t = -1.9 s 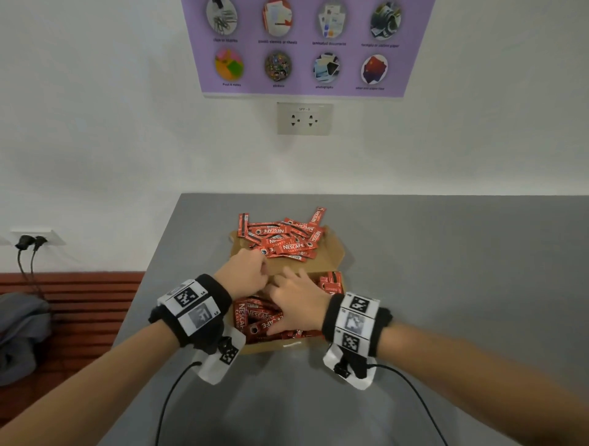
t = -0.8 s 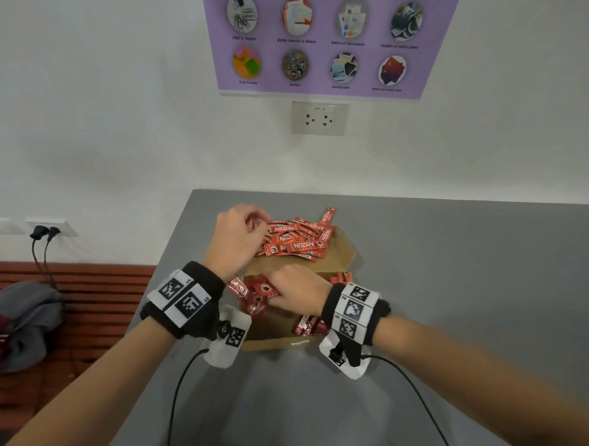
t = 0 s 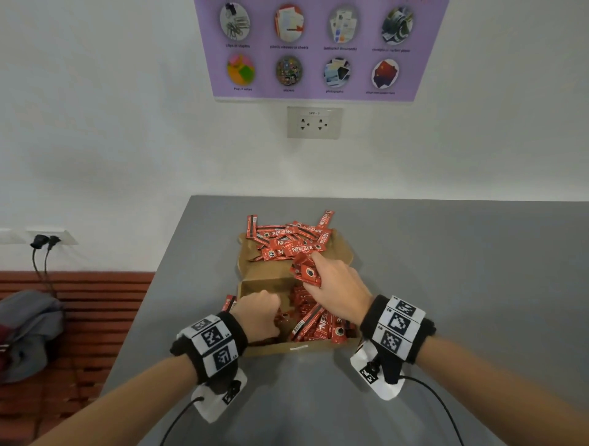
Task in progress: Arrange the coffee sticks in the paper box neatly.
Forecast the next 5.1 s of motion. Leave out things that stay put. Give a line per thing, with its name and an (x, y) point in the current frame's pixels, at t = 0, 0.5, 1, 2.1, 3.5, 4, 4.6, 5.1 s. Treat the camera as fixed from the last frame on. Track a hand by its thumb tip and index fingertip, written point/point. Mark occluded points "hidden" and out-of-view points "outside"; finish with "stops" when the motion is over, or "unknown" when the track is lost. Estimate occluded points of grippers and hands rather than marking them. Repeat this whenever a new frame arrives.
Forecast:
bunch of red coffee sticks: (306, 270) (322, 269) (317, 263) (318, 261) (277, 267) (272, 275) (283, 251) (287, 253)
red Nescafe coffee stick: (227, 304) (227, 304) (228, 239) (283, 274) (270, 285) (271, 289) (265, 290) (265, 290)
left hand: (280, 320)/(275, 312) (227, 297)/(212, 294) (236, 231)/(230, 241) (270, 270)/(275, 268) (265, 271)/(257, 270) (272, 279)/(261, 271) (258, 245)/(264, 250) (270, 244)/(277, 240)
right hand: (300, 276)/(306, 269) (316, 277)/(319, 266) (308, 272)/(308, 263) (300, 267)/(296, 257) (281, 279)/(284, 269) (284, 277)/(286, 271) (281, 263)/(285, 254) (282, 267)/(278, 256)

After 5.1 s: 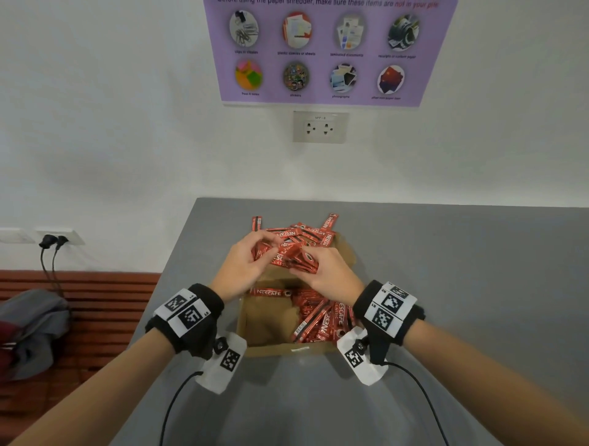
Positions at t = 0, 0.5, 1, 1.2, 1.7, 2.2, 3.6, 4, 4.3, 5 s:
bunch of red coffee sticks: (293, 256) (292, 275) (281, 277) (279, 276) (274, 275) (278, 276) (289, 267) (286, 268) (286, 268) (292, 264)
red Nescafe coffee stick: (265, 249) (271, 290) (272, 295) (271, 294) (271, 294) (274, 302) (278, 292) (278, 289) (275, 289) (271, 291)
left hand: (276, 246)/(283, 243) (263, 281)/(263, 279) (258, 279)/(258, 284) (257, 278)/(255, 285) (262, 286)/(256, 288) (276, 295)/(265, 280) (269, 280)/(268, 283) (269, 281)/(267, 281) (269, 283)/(266, 280) (273, 285)/(276, 273)
right hand: (287, 270)/(283, 259) (288, 286)/(289, 284) (288, 285)/(285, 277) (282, 292)/(283, 275) (284, 286)/(282, 272) (283, 299)/(281, 273) (280, 284)/(288, 268) (286, 284)/(288, 261) (284, 283)/(289, 262) (286, 273)/(288, 267)

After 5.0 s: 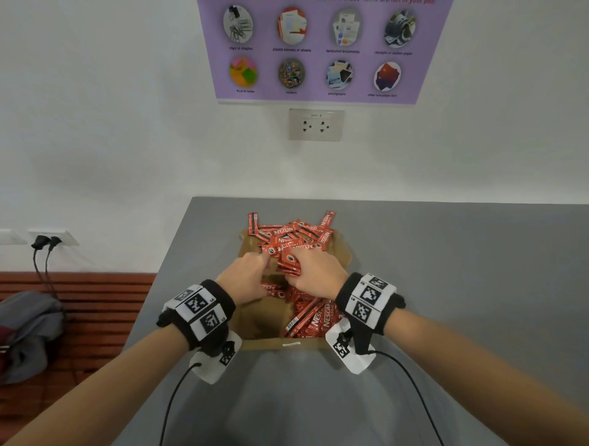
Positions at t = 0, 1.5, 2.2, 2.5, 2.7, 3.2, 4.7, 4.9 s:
bunch of red coffee sticks: (289, 263) (323, 233) (302, 251) (301, 249) (295, 256) (280, 269) (280, 253) (287, 251)
red Nescafe coffee stick: hidden (284, 252) (278, 289) (273, 261) (271, 267) (264, 283) (265, 295) (265, 295)
red Nescafe coffee stick: hidden hidden hidden hidden hidden (245, 258) (249, 232) (259, 237)
left hand: (270, 285)/(273, 273) (268, 262)/(285, 255) (293, 283)/(295, 268) (282, 250)/(281, 241) (280, 250)/(278, 243) (266, 262)/(265, 261) (255, 230)/(270, 238) (270, 238)/(272, 235)
right hand: (282, 273)/(285, 267) (309, 232)/(311, 235) (291, 268)/(294, 264) (286, 258)/(288, 254) (279, 263)/(283, 261) (275, 283)/(278, 276) (268, 262)/(269, 253) (274, 259)/(274, 254)

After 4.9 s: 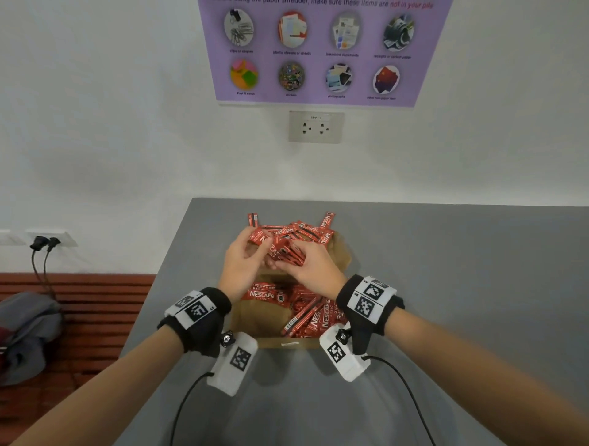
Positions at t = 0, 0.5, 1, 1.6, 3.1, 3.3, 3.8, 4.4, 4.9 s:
bunch of red coffee sticks: (287, 252) (287, 275) (271, 285) (271, 285) (290, 275) (288, 272) (271, 262) (258, 253) (247, 262)
red Nescafe coffee stick: (260, 238) (262, 288) (265, 299) (267, 298) hidden hidden hidden hidden hidden
left hand: (270, 239)/(272, 236) (253, 281)/(256, 280) (257, 282)/(257, 287) (262, 287)/(261, 286) (279, 251)/(281, 242) (287, 248)/(286, 236) (269, 234)/(280, 240) (265, 232)/(269, 233) (266, 247)/(261, 253)
right hand: (274, 260)/(274, 255) (280, 288)/(287, 287) (281, 296)/(281, 284) (279, 291)/(282, 282) (296, 256)/(289, 258) (283, 265)/(280, 254) (273, 245)/(269, 262) (260, 247)/(261, 253) (275, 282)/(282, 268)

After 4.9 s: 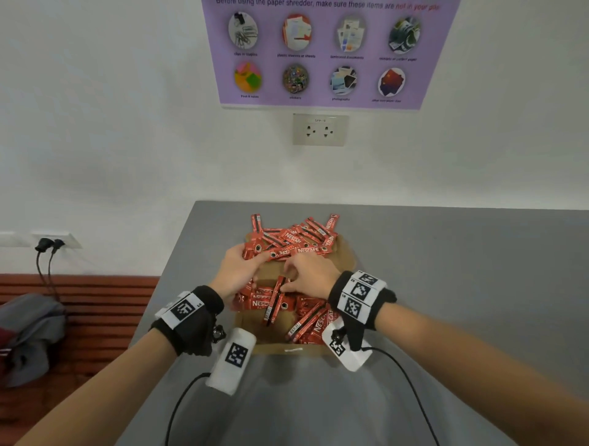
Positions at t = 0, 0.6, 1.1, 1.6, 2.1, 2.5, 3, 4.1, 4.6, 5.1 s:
bunch of red coffee sticks: (250, 267) (249, 272) (243, 269) (262, 259) (254, 262) (261, 269) (268, 284) (267, 281) (263, 263) (261, 270)
red Nescafe coffee stick: (274, 300) (267, 320) (268, 286) (281, 271) (279, 281) (273, 286) (269, 302) (271, 299) (269, 297) hidden
left hand: (269, 251)/(265, 257) (268, 257)/(265, 258) (261, 256)/(259, 260) (280, 254)/(279, 253) (278, 260)/(275, 256) (279, 284)/(275, 275) (270, 299)/(269, 286) (273, 290)/(272, 271) (274, 269)/(274, 258) (282, 268)/(284, 270)
right hand: (279, 287)/(285, 272) (271, 314)/(261, 305) (272, 279)/(270, 285) (291, 258)/(284, 247) (280, 282)/(282, 272) (287, 279)/(288, 275) (286, 297)/(285, 299) (282, 297)/(285, 282) (308, 259)/(306, 257) (309, 259)/(304, 246)

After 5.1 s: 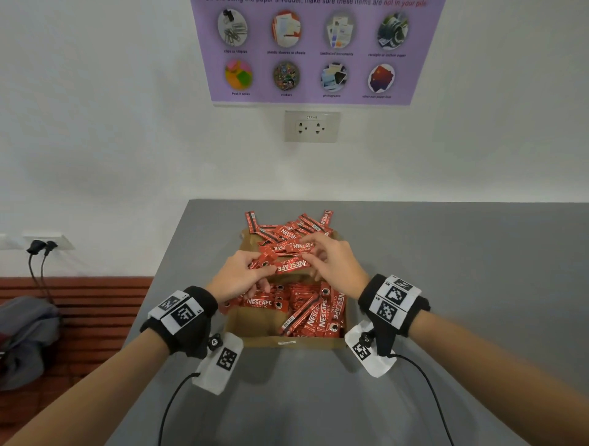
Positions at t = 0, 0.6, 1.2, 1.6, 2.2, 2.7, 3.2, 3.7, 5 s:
bunch of red coffee sticks: (255, 267) (223, 263) (251, 274) (252, 280) (254, 267) (251, 275) (253, 281) (254, 281) (271, 261)
red Nescafe coffee stick: (290, 265) (266, 271) (257, 303) (260, 309) (254, 314) (257, 304) (259, 302) (259, 300) (266, 302)
left hand: (276, 264)/(277, 266) (239, 255)/(243, 253) (258, 294)/(256, 274) (265, 300)/(255, 276) (258, 273)/(255, 264) (256, 285)/(255, 275) (262, 294)/(254, 275) (258, 291)/(251, 274) (284, 267)/(283, 257)
right hand: (302, 255)/(297, 241) (275, 278)/(272, 275) (271, 293)/(266, 291) (270, 292)/(268, 291) (265, 317)/(266, 298) (267, 302)/(270, 289) (269, 305)/(272, 286) (277, 294)/(277, 288) (275, 257)/(268, 249)

